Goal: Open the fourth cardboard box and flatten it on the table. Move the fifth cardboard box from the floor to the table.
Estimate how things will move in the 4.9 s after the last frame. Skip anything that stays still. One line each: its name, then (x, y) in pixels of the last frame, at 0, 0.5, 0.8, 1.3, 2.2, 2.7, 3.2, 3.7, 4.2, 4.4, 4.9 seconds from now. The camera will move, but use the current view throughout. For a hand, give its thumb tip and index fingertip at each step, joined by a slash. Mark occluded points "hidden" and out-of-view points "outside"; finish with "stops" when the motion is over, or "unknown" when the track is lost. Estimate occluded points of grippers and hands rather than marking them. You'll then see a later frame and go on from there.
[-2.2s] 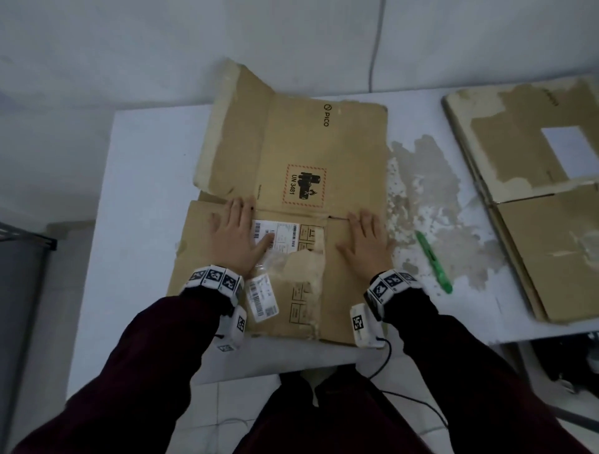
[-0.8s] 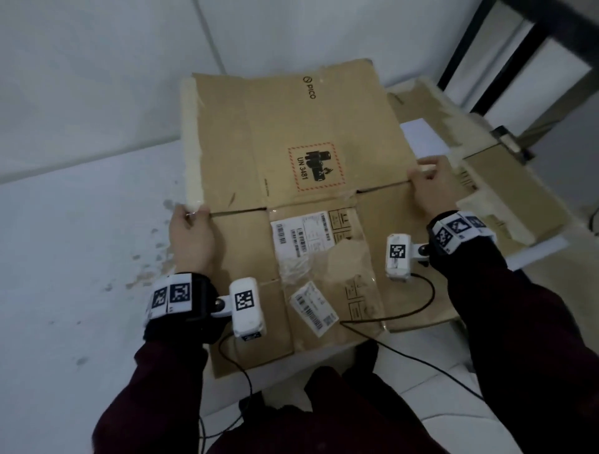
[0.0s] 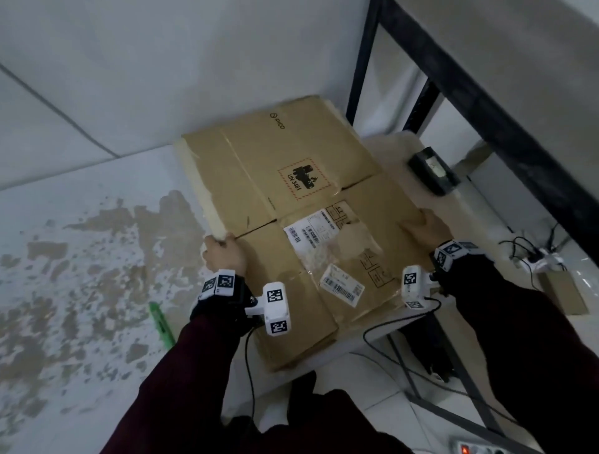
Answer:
flattened brown cardboard box: (314, 213) (313, 215) (300, 209) stops
left hand: (226, 234)/(224, 243) (236, 235)/(225, 232) (219, 278)/(226, 272) outside outside outside outside outside outside outside outside
right hand: (393, 219)/(415, 212) (411, 236)/(423, 220) (308, 262)/(302, 257) outside outside outside outside outside outside/(14, 401) outside outside

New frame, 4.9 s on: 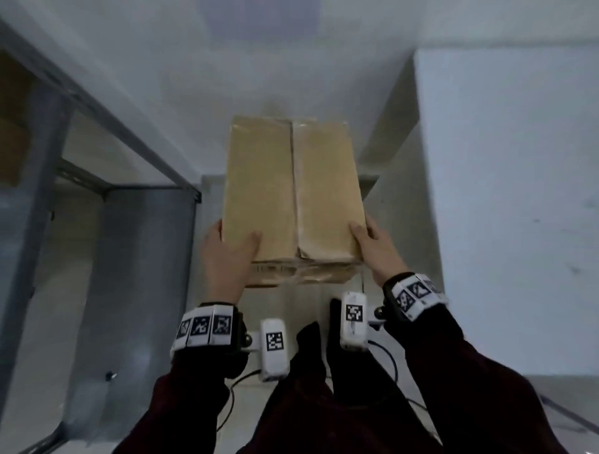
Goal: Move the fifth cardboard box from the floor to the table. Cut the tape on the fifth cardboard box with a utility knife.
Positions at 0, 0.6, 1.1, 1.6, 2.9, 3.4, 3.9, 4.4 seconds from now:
taped brown cardboard box: (294, 197) (572, 155) outside outside outside outside outside outside
left hand: (257, 229)/(234, 219) (518, 190)/(450, 156) outside outside outside outside outside outside
right hand: (350, 221)/(348, 209) outside outside outside outside outside outside outside

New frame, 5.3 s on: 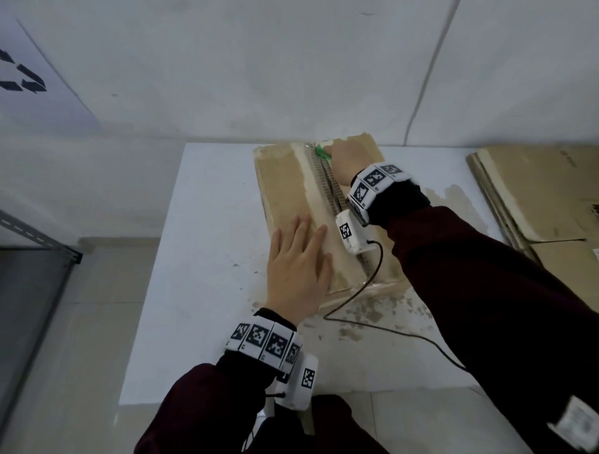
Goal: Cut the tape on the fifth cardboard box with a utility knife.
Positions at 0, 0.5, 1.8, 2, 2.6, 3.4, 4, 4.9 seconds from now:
taped brown cardboard box: (328, 217) (336, 221) (352, 225) (352, 224) (350, 225) (351, 227) (360, 232) (343, 246)
green utility knife: (324, 153) (353, 225) (394, 300) (390, 300) (390, 303) (413, 314) (453, 315) (452, 284)
left hand: (328, 252)/(323, 228) (326, 250)/(322, 230) (366, 252)/(356, 255) (365, 252)/(355, 254) (366, 242)/(358, 245) (374, 247)/(368, 260) (390, 252)/(373, 260) (385, 242)/(379, 216)
right hand: (338, 155)/(333, 152) (371, 221)/(357, 221) (407, 305)/(387, 284) (402, 306)/(382, 288) (400, 305)/(382, 290) (418, 320)/(400, 293) (448, 312)/(431, 291) (449, 296)/(431, 302)

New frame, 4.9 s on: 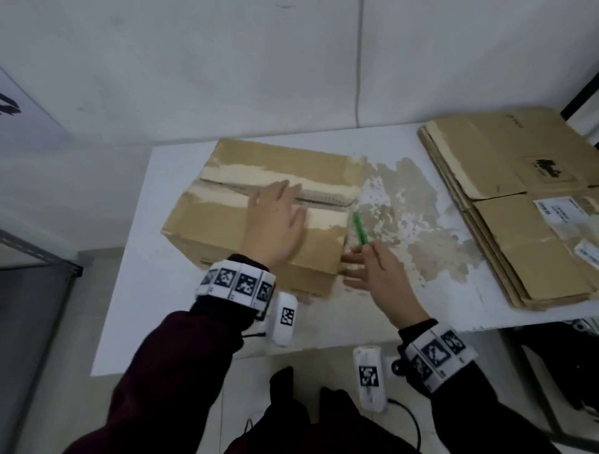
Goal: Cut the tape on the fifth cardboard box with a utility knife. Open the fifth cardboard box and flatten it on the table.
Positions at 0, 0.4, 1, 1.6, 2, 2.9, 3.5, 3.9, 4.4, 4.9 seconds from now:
taped brown cardboard box: (267, 211) (263, 214) (263, 217) (266, 217) (267, 217) (268, 218) (287, 217) (284, 226) (289, 232) (291, 224)
green utility knife: (361, 232) (357, 238) (346, 265) (375, 233) (358, 219) (419, 253) (421, 256) (423, 258) stops
left hand: (301, 202)/(299, 181) (315, 231)/(314, 220) (318, 206)/(313, 209) (318, 218)/(315, 212) (319, 217)/(316, 198) (346, 238)/(318, 223) (339, 253)/(318, 227) (323, 219)/(289, 234) (264, 271)/(252, 277) (246, 266)/(230, 237)
right hand: (364, 245)/(351, 254) (369, 242)/(355, 231) (353, 255)/(336, 253) (375, 233)/(360, 219) (367, 221)/(352, 207) (410, 259)/(424, 244) (337, 235)/(339, 203) (318, 234)/(331, 203) (402, 148)/(400, 157) (382, 207)/(372, 227)

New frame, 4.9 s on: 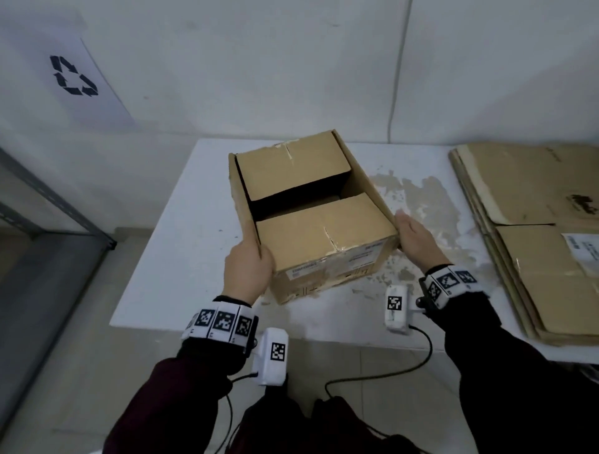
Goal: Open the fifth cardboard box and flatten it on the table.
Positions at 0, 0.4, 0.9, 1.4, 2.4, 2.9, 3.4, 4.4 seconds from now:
taped brown cardboard box: (309, 213) (308, 206) (310, 212) (314, 224) (307, 217) (308, 227) (309, 204) (314, 185)
left hand: (261, 245)/(252, 217) (256, 232)/(249, 204) (261, 232)/(255, 211) (264, 233)/(255, 212) (304, 108)/(321, 88) (323, 146)/(318, 131) (399, 229)/(370, 229) (300, 218)/(303, 210)
right hand: (398, 210)/(386, 230) (336, 196)/(331, 186) (385, 200)/(378, 208) (382, 278)/(392, 215) (389, 227)/(397, 207) (389, 229)/(397, 206) (391, 233)/(397, 212) (380, 221)/(370, 204)

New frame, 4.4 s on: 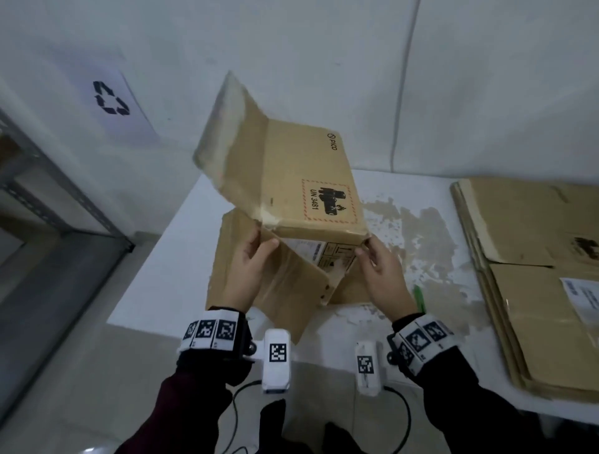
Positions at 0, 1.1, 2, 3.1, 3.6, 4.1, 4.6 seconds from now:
taped brown cardboard box: (295, 211) (274, 221) (289, 214) (256, 225) (251, 220) (270, 205) (288, 243)
left hand: (277, 240)/(281, 233) (318, 229)/(315, 239) (310, 223)/(280, 185) (250, 231)/(226, 209) (261, 230)/(253, 185) (292, 211)/(290, 178) (306, 224)/(298, 199)
right hand: (356, 249)/(349, 232) (344, 193)/(335, 183) (348, 322)/(342, 302) (294, 295)/(301, 296) (290, 206)/(314, 175) (366, 187)/(372, 188) (341, 266)/(348, 257)

